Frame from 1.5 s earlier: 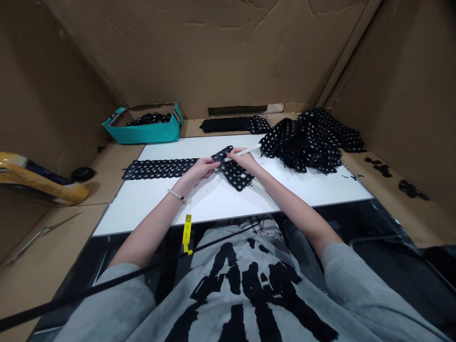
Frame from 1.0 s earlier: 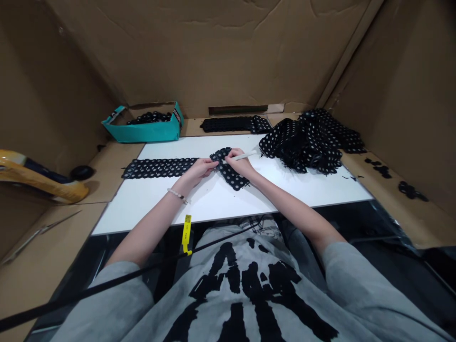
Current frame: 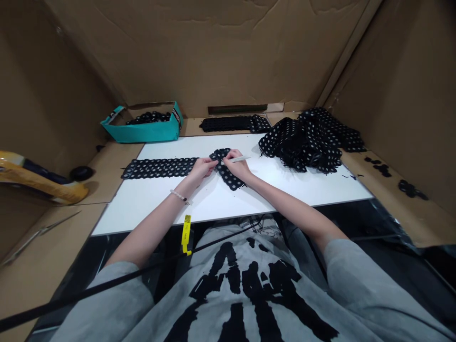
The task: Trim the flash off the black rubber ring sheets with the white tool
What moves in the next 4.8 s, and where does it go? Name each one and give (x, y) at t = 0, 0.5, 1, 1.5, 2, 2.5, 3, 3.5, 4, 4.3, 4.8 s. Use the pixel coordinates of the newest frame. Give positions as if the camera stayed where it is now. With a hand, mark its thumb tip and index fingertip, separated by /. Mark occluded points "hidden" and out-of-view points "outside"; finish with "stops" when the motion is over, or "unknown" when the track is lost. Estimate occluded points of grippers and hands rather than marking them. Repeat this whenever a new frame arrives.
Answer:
white trimming tool: (240, 159) (241, 156) (246, 151) (243, 153) (239, 159) (242, 155) (242, 155) (240, 159) (243, 154) (243, 154) (240, 157)

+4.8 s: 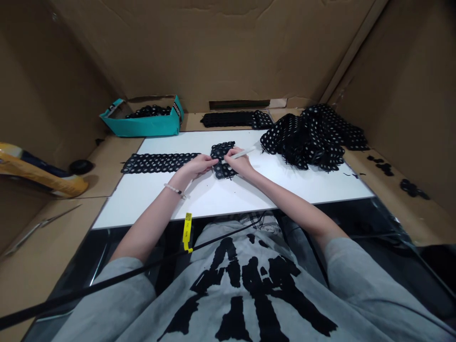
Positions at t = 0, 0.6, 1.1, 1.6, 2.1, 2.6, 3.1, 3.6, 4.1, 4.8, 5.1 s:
white trimming tool: (242, 153) (239, 154) (247, 148) (253, 146) (254, 144) (254, 143) (250, 148) (248, 149) (241, 154) (245, 150) (248, 148)
black rubber ring sheet: (223, 161) (223, 159) (226, 160) (221, 151) stops
left hand: (220, 161)/(211, 166) (220, 162)/(210, 165) (220, 172)/(211, 170) (219, 153)/(215, 155) (219, 151)/(218, 152) (220, 151)/(220, 155) (221, 150)/(216, 154) (222, 155)/(216, 158) (222, 157)/(213, 161) (214, 150)/(212, 153) (225, 155)/(220, 159)
right hand: (226, 157)/(227, 162) (223, 155)/(226, 160) (227, 148)/(232, 153) (233, 147)/(234, 147) (230, 144)/(238, 149) (232, 144)/(237, 148) (229, 147)/(233, 149) (227, 147)/(232, 153) (226, 151)/(230, 157) (228, 148)/(233, 154) (228, 145)/(233, 152)

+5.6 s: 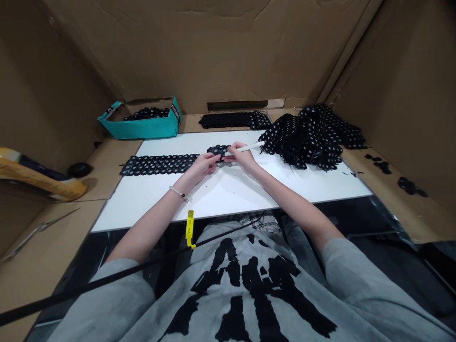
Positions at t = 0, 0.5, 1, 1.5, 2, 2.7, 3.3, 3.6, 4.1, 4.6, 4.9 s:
white trimming tool: (247, 147) (245, 151) (243, 154) (247, 149) (253, 146) (248, 148) (247, 150) (246, 149) (241, 156) (248, 149) (246, 150)
right hand: (224, 147)/(232, 151) (222, 149)/(229, 154) (223, 150)/(229, 156) (226, 146)/(233, 152) (230, 139)/(237, 148) (225, 144)/(233, 151) (225, 145)/(232, 152) (224, 144)/(232, 152) (224, 150)/(229, 156) (227, 143)/(234, 150) (225, 146)/(229, 153)

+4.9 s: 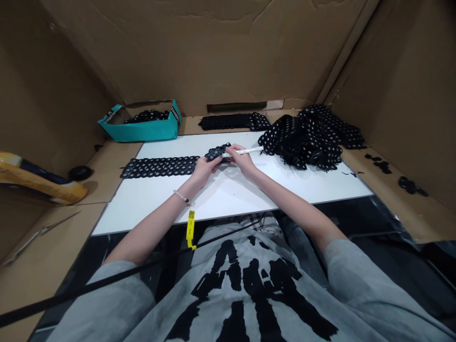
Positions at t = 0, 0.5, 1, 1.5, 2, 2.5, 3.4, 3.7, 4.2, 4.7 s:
black rubber ring sheet: (218, 153) (222, 156) (219, 156) (219, 158) (219, 155) (222, 157) (220, 160) (222, 159) stops

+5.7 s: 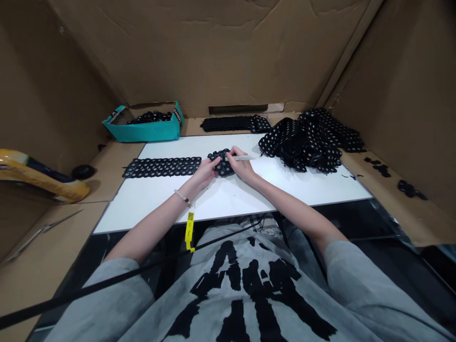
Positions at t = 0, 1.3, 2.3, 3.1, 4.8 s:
white trimming tool: (243, 158) (250, 150) (239, 157) (249, 149) (250, 167)
black rubber ring sheet: (222, 162) (224, 162) (221, 161) (223, 158) (222, 181)
left hand: (223, 157)/(222, 160) (218, 155)/(220, 155) (220, 158)/(220, 157) (213, 152)/(215, 149) (253, 130)/(252, 122)
right hand: (227, 153)/(232, 159) (231, 147)/(234, 154) (225, 153)/(229, 159) (229, 154)/(234, 158) (320, 115)/(321, 113)

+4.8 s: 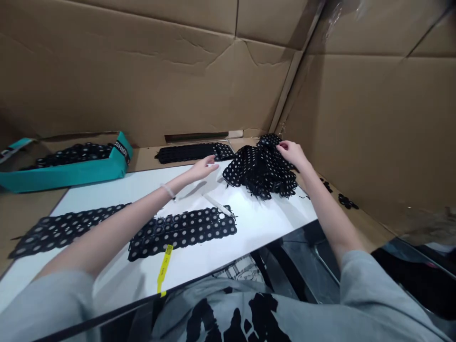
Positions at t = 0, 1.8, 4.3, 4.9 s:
pile of black rubber ring sheets: (261, 170) (275, 160) (261, 165) (256, 159)
left hand: (218, 165)/(216, 157) (276, 146)/(255, 141) (257, 157)/(247, 149) (254, 151)/(243, 144)

